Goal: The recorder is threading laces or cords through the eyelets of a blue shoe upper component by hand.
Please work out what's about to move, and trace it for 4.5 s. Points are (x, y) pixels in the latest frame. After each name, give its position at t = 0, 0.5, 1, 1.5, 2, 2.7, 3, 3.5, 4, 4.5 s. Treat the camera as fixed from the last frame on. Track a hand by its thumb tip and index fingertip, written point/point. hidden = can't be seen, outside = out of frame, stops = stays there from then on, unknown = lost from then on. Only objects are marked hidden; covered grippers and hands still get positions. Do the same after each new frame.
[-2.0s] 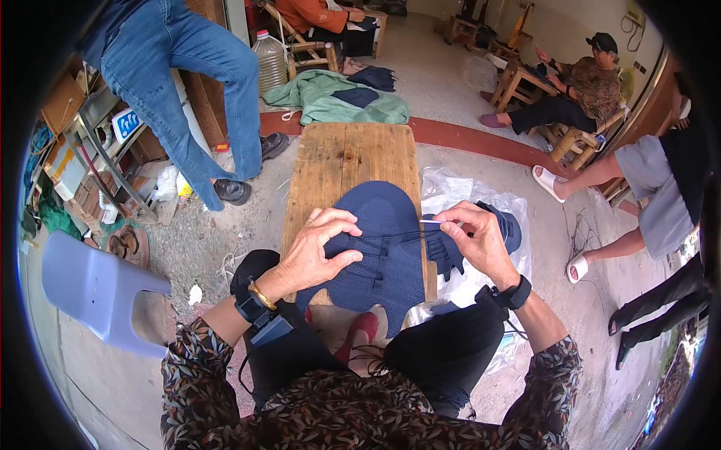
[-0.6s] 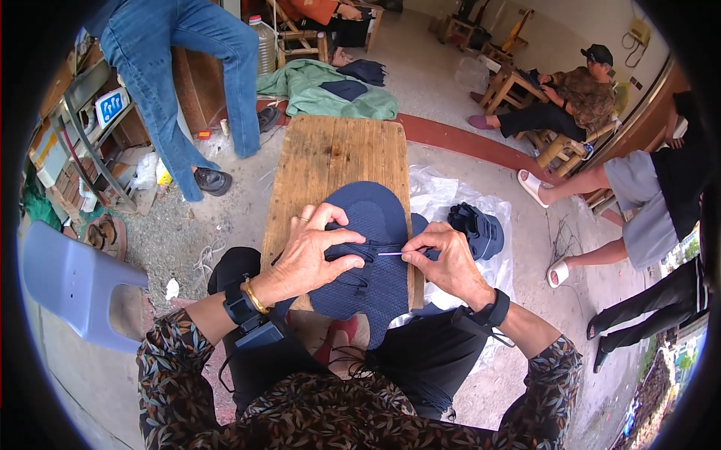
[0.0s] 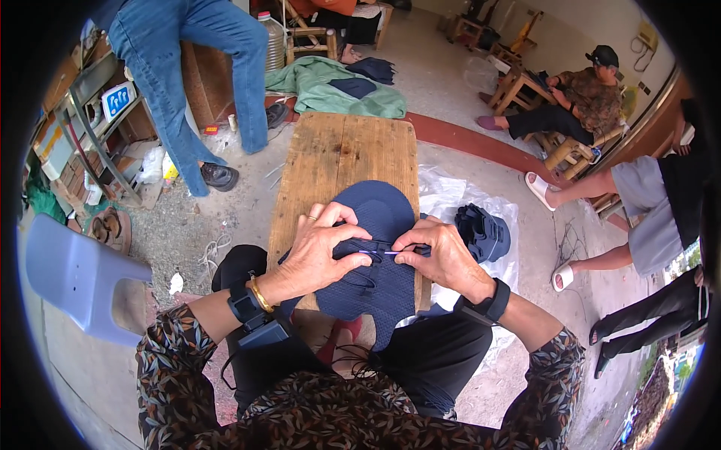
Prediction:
purple lacing needle: (383, 252) (370, 248) (369, 245) (364, 249) (370, 248) (338, 262) (350, 249) (353, 219) (301, 221) (330, 241)
black shoelace: (374, 252) (369, 252) (367, 250) (365, 254) (369, 254) (365, 255) (361, 255) (366, 255) (354, 250) (356, 253)
left hand: (362, 264)/(364, 243) (357, 259)/(346, 242) (352, 247)/(346, 239) (345, 256)/(340, 248) (350, 249)/(346, 238) (311, 265)/(306, 263) (332, 255)/(327, 250) (360, 224)/(343, 242) (289, 230)/(296, 232) (315, 239)/(329, 234)
right hand: (399, 260)/(401, 249) (390, 254)/(389, 240) (376, 267)/(379, 228) (383, 269)/(385, 232) (381, 267)/(385, 243) (383, 280)/(391, 246) (384, 279)/(393, 245) (379, 275)/(390, 241) stops

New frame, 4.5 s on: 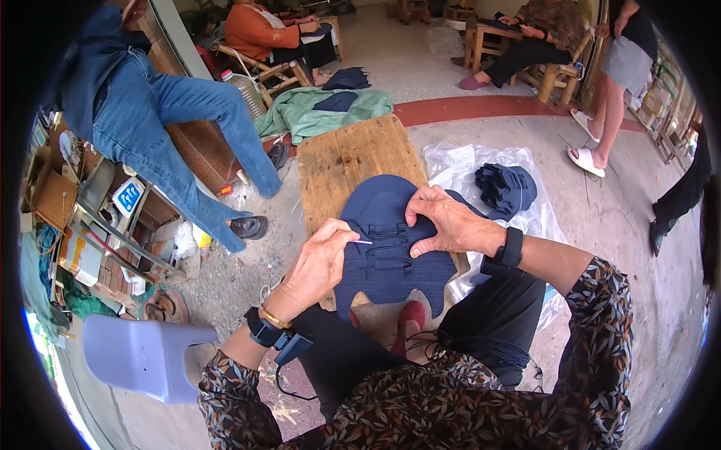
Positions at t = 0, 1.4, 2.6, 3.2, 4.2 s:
purple lacing needle: (360, 242) (378, 242) (415, 234) (421, 222) (385, 220)
left hand: (347, 245)/(357, 236) (363, 244)/(363, 241) (389, 271)/(362, 222) stops
right hand: (416, 256)/(415, 222) (397, 236)/(386, 225) (433, 239)/(429, 233) (430, 208)/(421, 216) (381, 213)/(383, 225)

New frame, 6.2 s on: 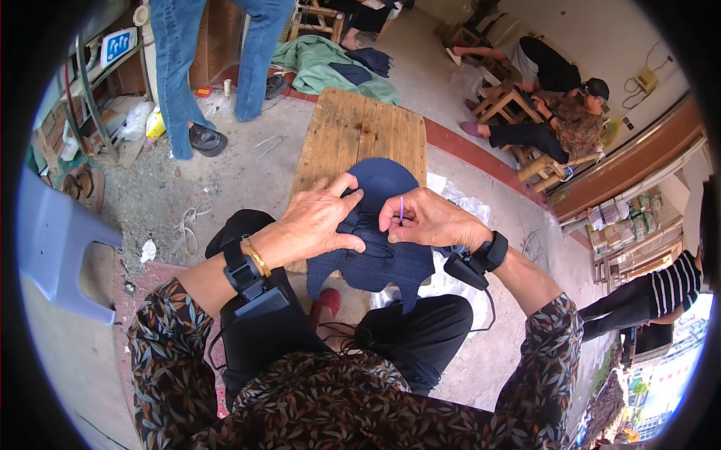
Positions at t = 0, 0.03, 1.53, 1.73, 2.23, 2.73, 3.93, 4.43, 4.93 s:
purple lacing needle: (401, 209) (399, 207) (417, 202) (434, 212) (399, 217) (345, 210) (398, 214) (389, 232) (388, 232)
black shoelace: (374, 233) (373, 233) (374, 229) (373, 226) (371, 229) (355, 237) (366, 233) (370, 221) (366, 218)
right hand: (386, 239)/(382, 229) (383, 237)/(378, 227) (415, 200)/(391, 209) (429, 209)/(405, 223) (396, 228)/(393, 223) (359, 222)/(359, 214) (389, 228)/(384, 226) (406, 234)/(403, 226) (414, 243)/(411, 235)

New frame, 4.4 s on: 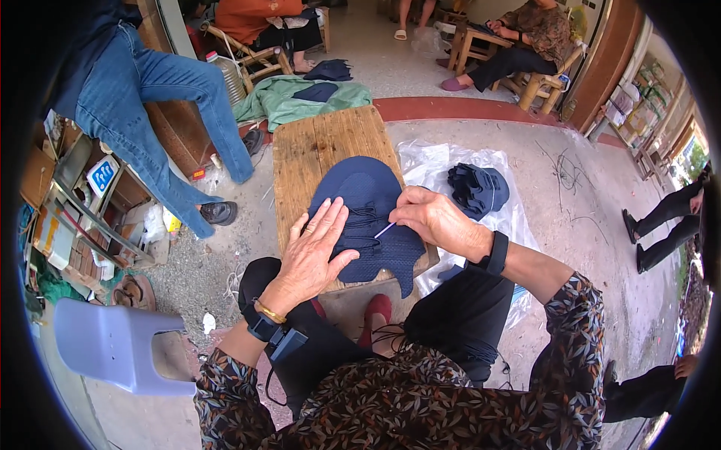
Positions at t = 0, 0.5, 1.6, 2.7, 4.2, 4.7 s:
navy blue shoe upper: (359, 223) hidden (359, 220) (360, 226) (360, 206) (366, 208)
purple lacing needle: (384, 229) (385, 230) (378, 233) (364, 246) hidden hidden
right hand: (402, 224)/(395, 218) (415, 229)/(409, 222) (395, 232)/(391, 227) (384, 244)/(386, 236) (382, 233)/(384, 226) (383, 250)/(382, 230)

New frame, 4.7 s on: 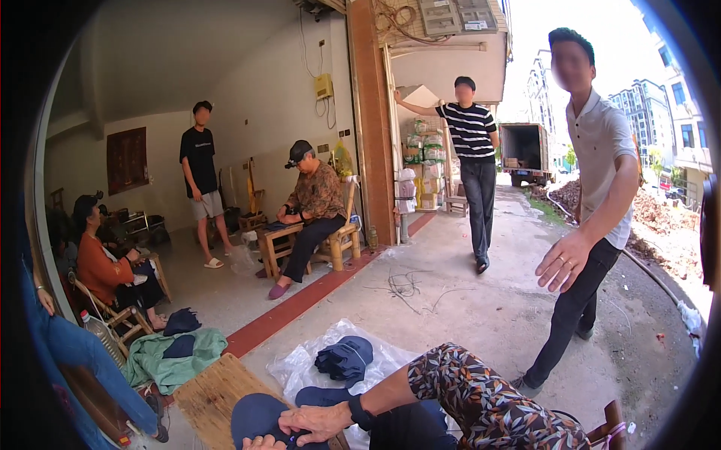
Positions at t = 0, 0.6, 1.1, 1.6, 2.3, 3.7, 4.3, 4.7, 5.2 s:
navy blue shoe upper: (268, 425) (272, 428) (271, 433) (266, 433) hidden (273, 436) (260, 431) (261, 407) (257, 406)
left hand: outside/(280, 449) outside outside (280, 449)/(270, 448) outside outside outside stops
right hand: (303, 444)/(291, 433) (306, 442)/(298, 430) (303, 445)/(295, 433) (292, 445)/(285, 433) outside/(286, 438) (300, 433)/(287, 426) outside (281, 417)/(282, 419) (286, 448)/(288, 444)

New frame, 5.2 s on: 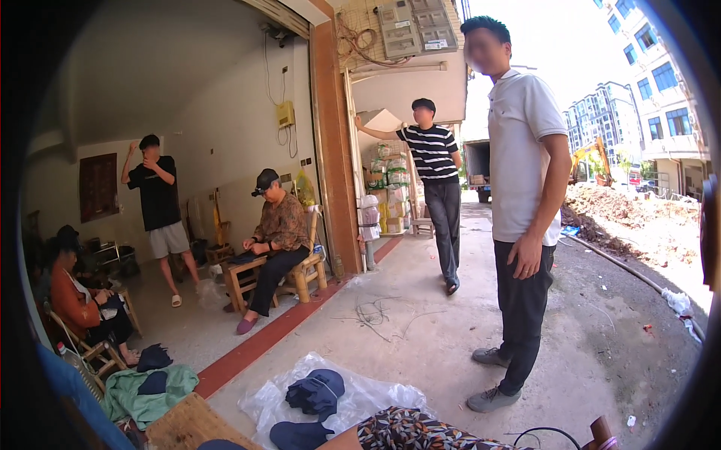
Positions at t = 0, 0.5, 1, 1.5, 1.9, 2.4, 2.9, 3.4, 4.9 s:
navy blue shoe upper: (221, 445) outside outside outside outside outside outside outside outside
right hand: outside outside outside outside outside outside outside outside/(260, 449) outside

